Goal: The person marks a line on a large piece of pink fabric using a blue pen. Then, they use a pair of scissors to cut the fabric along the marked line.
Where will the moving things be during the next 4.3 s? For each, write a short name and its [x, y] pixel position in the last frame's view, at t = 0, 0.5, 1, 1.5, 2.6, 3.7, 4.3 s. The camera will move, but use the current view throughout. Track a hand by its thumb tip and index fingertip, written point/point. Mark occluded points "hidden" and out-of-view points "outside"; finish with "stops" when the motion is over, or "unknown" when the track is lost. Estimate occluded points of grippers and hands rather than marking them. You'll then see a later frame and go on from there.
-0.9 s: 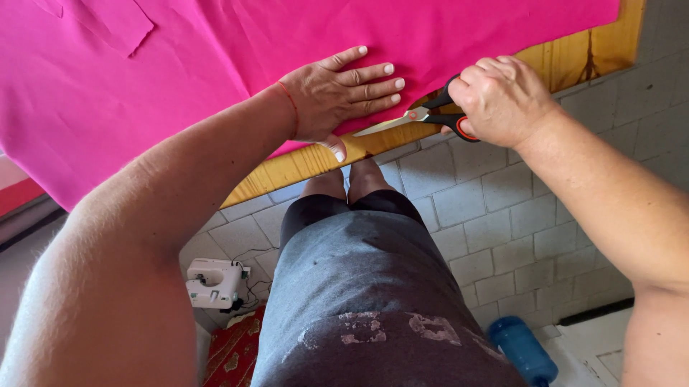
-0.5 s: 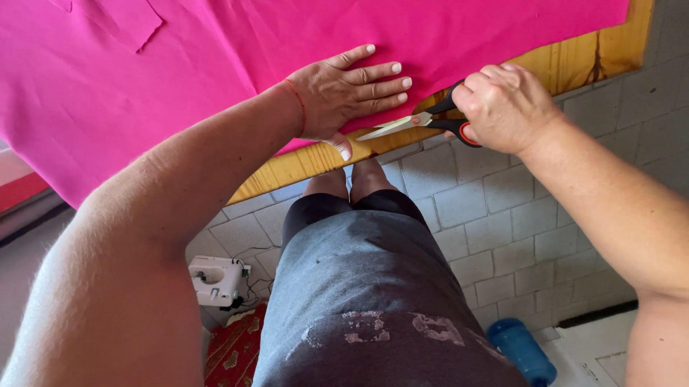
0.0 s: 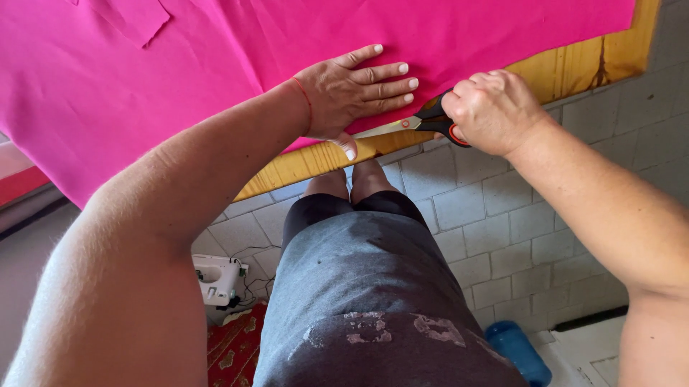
black and red handled scissors: [416, 123] [399, 127] [398, 127] [395, 125] [382, 127] [367, 129] [358, 131]
left hand: [360, 163]/[415, 99] [360, 158]/[414, 101] [361, 162]/[412, 102] [276, 192]/[329, 118] [255, 201]/[288, 134] stops
right hand: [467, 104]/[466, 111] [450, 118]/[447, 114] [451, 119]/[449, 119] [412, 130]/[446, 115] [399, 148]/[424, 112] [386, 148]/[410, 114] [390, 131]/[402, 117]

